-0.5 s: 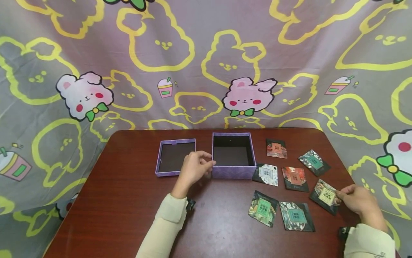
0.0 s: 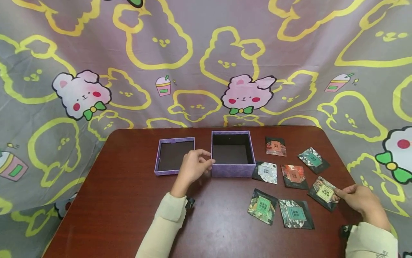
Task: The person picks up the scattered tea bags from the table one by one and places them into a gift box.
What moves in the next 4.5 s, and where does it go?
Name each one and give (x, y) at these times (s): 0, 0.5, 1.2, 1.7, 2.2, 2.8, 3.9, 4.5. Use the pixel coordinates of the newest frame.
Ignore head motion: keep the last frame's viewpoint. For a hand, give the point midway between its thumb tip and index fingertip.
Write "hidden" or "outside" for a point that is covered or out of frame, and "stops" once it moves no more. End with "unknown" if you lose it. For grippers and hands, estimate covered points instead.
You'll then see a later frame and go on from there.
tea bag with pale yellow label: (324, 193) (325, 192) (326, 192) (331, 183) (324, 168) (306, 154) (280, 148) (265, 144)

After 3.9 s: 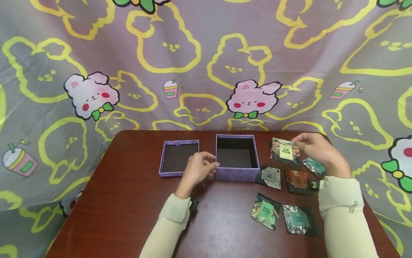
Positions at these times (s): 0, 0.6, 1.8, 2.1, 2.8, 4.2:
tea bag with pale yellow label: (285, 152) (270, 147) (248, 146) (244, 146) (238, 147) (231, 155)
right hand: (295, 142) (278, 137) (254, 136) (251, 136) (244, 136) (238, 142)

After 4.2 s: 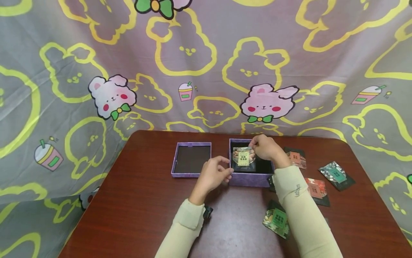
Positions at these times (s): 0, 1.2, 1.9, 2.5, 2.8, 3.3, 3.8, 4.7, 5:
tea bag with pale yellow label: (244, 158) (241, 165) (243, 166) (246, 168) stops
right hand: (251, 146) (248, 156) (250, 152) (256, 148) (264, 148) (278, 146) (292, 151) (312, 160) (318, 160)

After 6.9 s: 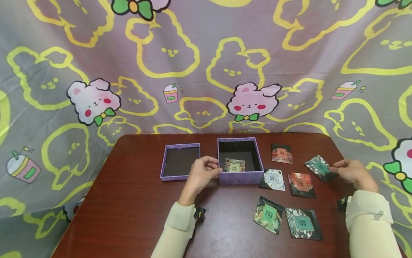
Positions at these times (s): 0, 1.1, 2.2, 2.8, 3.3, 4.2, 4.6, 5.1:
tea bag with teal label: (321, 168) (321, 168) (326, 172) (324, 165) (317, 158) (308, 152) (302, 150) (288, 145)
right hand: (333, 167) (333, 177) (345, 170) (342, 160) (335, 154) (326, 149) (320, 145) (305, 140)

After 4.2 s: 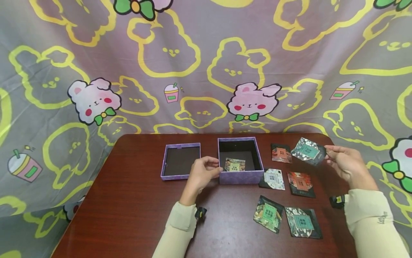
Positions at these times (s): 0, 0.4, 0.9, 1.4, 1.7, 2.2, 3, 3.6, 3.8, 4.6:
tea bag with teal label: (308, 151) (302, 149) (288, 145) (275, 143) (268, 144) (258, 143) (249, 145) (244, 147) (242, 149) (237, 159)
right hand: (325, 148) (319, 145) (304, 139) (290, 137) (282, 136) (271, 134) (262, 136) (255, 137) (253, 138) (245, 146)

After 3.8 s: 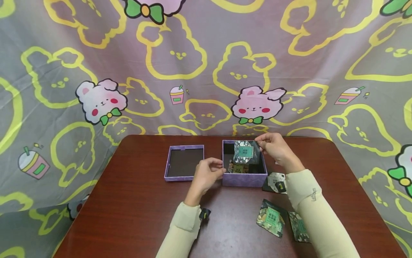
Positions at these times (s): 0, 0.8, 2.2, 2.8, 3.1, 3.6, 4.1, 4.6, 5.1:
tea bag with teal label: (246, 152) (241, 161) (237, 165) (237, 169) stops
right hand: (257, 141) (249, 149) (245, 157) (254, 148) (260, 147) (272, 146) (280, 147) (290, 149) (298, 152)

